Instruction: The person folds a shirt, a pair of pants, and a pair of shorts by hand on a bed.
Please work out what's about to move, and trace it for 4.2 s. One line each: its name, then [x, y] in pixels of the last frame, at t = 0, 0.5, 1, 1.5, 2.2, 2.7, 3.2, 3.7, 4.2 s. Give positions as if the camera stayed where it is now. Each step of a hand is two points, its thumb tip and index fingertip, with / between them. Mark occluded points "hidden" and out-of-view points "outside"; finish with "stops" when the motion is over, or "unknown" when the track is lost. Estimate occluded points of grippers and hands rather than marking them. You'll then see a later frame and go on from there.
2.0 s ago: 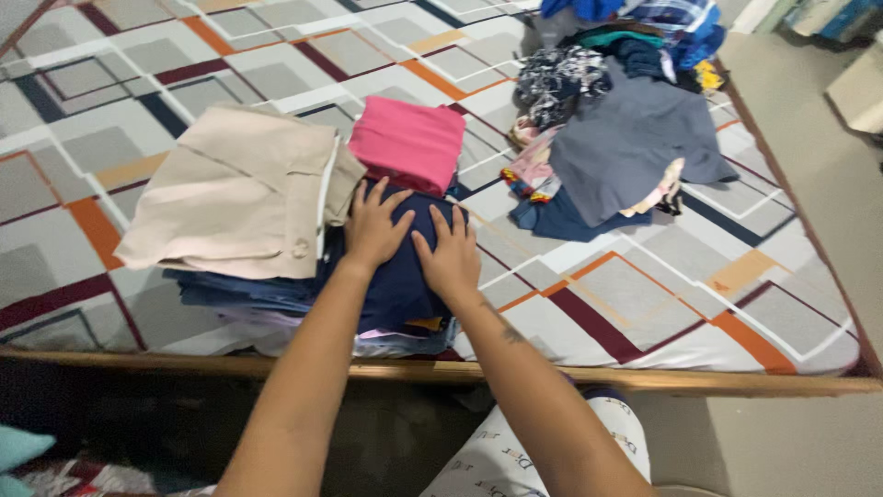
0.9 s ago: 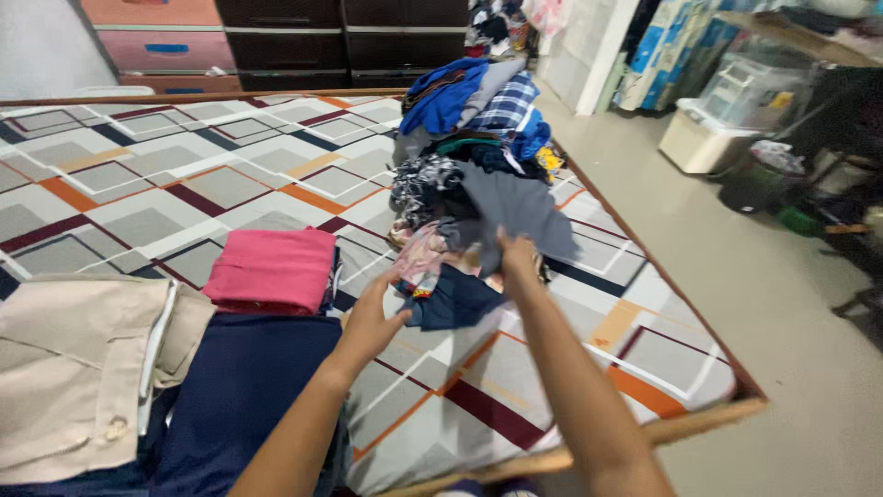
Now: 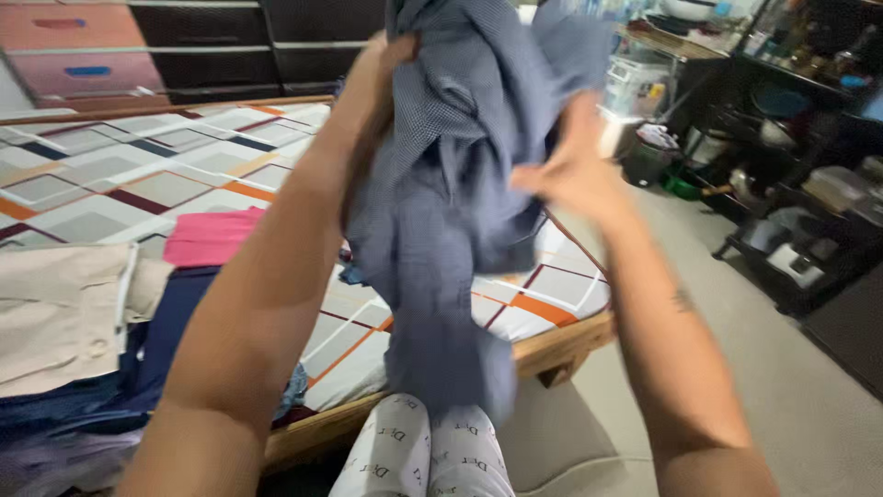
gray button-up shirt: [455, 179] [451, 298] [450, 333] [436, 320] [439, 326] [424, 272] [422, 281] [431, 263] [432, 243]
left hand: [419, 40]/[439, 48] [352, 189]/[348, 173] [404, 320]/[390, 307] [314, 244]/[308, 248] [349, 267]/[364, 264] [337, 266]/[321, 260] [331, 321]/[306, 301] [342, 313]/[331, 312] [363, 296]/[356, 286]
right hand: [523, 171]/[561, 101] [567, 177]/[580, 146] [533, 337]/[567, 333] [605, 311]/[612, 305] [564, 288]/[579, 286] [567, 258]/[579, 240] [470, 331]/[476, 333] [525, 320]/[537, 313] [440, 340]/[443, 313]

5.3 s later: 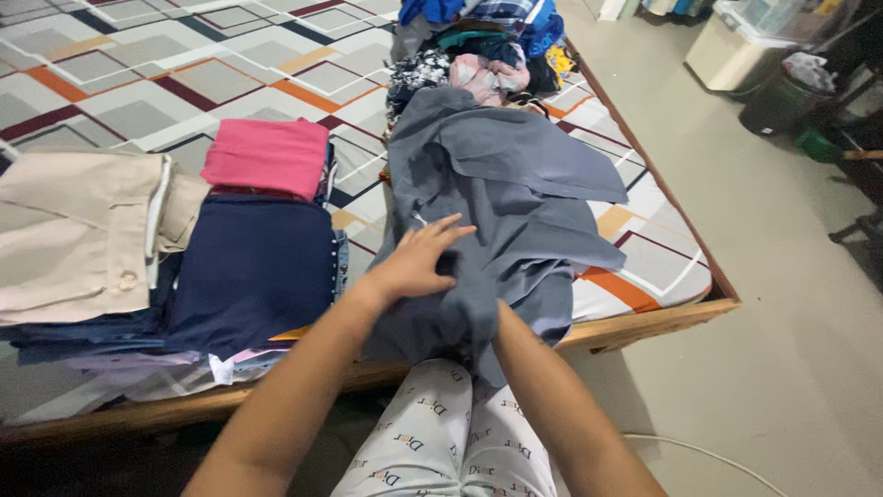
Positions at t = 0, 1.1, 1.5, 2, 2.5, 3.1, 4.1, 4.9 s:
gray button-up shirt: [490, 221] [490, 225] [487, 206] [484, 212] [499, 191] [504, 226] [492, 245] [499, 225]
left hand: [446, 283]/[467, 239] [349, 181]/[345, 185] [436, 234]/[419, 201] [383, 301]/[393, 280] [381, 186]/[375, 182] [394, 319]/[417, 303] [400, 244]/[390, 241] [395, 235]/[383, 220]
right hand: [438, 254]/[423, 253] [761, 266]/[754, 236] [644, 216]/[657, 206] [622, 282]/[623, 289] [688, 206]/[694, 179] [692, 285]/[676, 281] [591, 264]/[589, 252] [472, 212]/[471, 182]

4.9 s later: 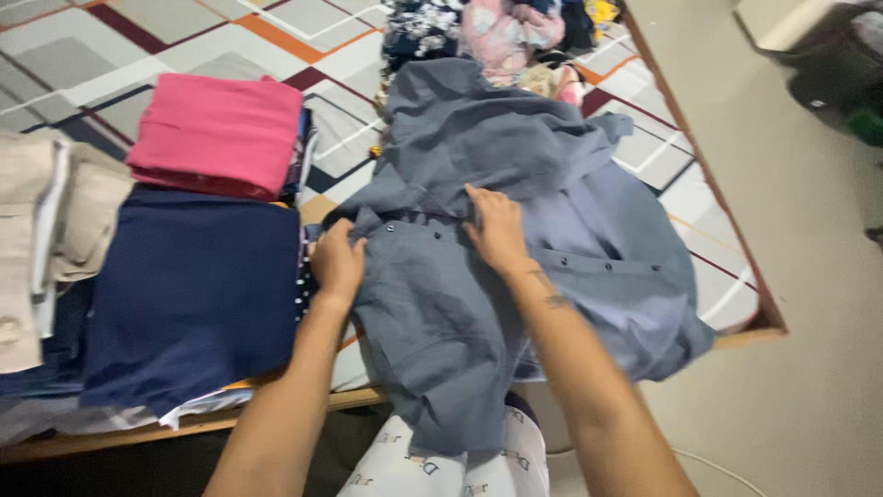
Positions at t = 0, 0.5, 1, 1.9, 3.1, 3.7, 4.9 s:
gray button-up shirt: [504, 248] [495, 231] [497, 230] [493, 246] [497, 240] [491, 244] [493, 251]
left hand: [372, 245]/[359, 224] [371, 211]/[380, 198] [422, 237]/[425, 226] [434, 239]/[432, 237] [435, 243]/[423, 237] [450, 258]/[450, 253] [468, 241]/[468, 242]
right hand: [472, 229]/[473, 191] [444, 231]/[438, 213] [441, 205]/[435, 195] [440, 237]/[440, 234] [442, 234]/[440, 230] [492, 238]/[488, 215] [477, 240]/[476, 234]

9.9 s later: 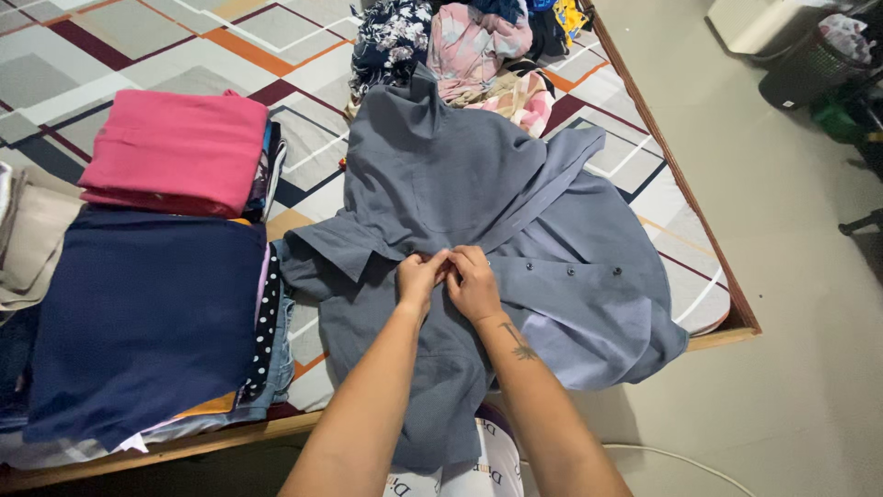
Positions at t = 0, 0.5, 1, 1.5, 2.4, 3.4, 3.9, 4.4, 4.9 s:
gray button-up shirt: [475, 264] [474, 265] [473, 269] [488, 279] [786, 411] [452, 329] [420, 327] [389, 451] [394, 372]
left hand: [442, 251]/[440, 256] [442, 258]/[437, 257] [433, 288]/[423, 271] [337, 307]/[317, 293] unknown
right hand: [450, 267]/[449, 254] [452, 260]/[453, 254] [445, 242]/[447, 226] [378, 224]/[366, 217] unknown

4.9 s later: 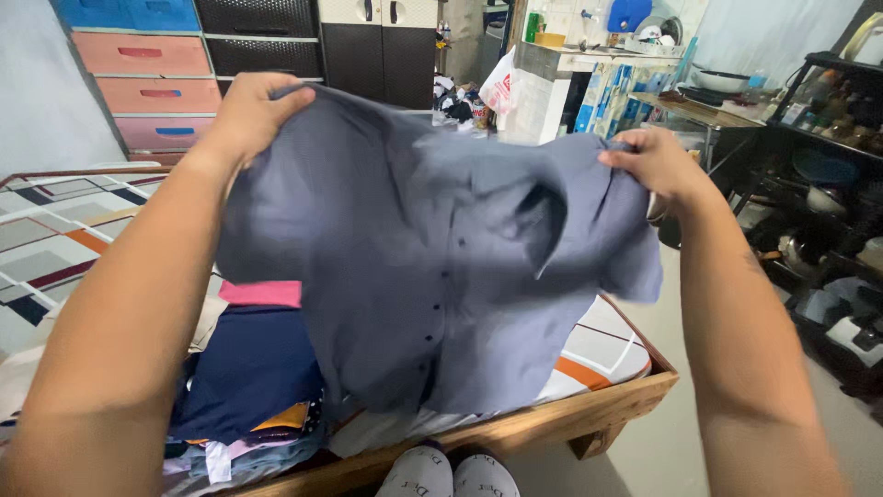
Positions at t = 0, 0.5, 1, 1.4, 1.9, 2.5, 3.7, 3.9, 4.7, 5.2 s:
gray button-up shirt: [435, 255] [450, 228] [436, 195] [426, 254] [390, 294] [497, 225] [475, 173] [458, 208] [475, 298] [481, 327]
left hand: [308, 86]/[307, 89] [321, 73]/[324, 69] [337, 114]/[338, 93] [461, 168]/[456, 132] [426, 166]/[408, 156] [472, 169]/[461, 142] [368, 93]/[360, 86] [369, 103]/[351, 87] [538, 219]/[549, 170] [380, 365]/[385, 355]
right hand: [611, 151]/[611, 146] [687, 94]/[673, 92] [737, 111]/[727, 106] [498, 130]/[485, 126] [420, 205]/[423, 200] [542, 138]/[547, 96] [668, 100]/[672, 87] [634, 145]/[636, 123] unknown

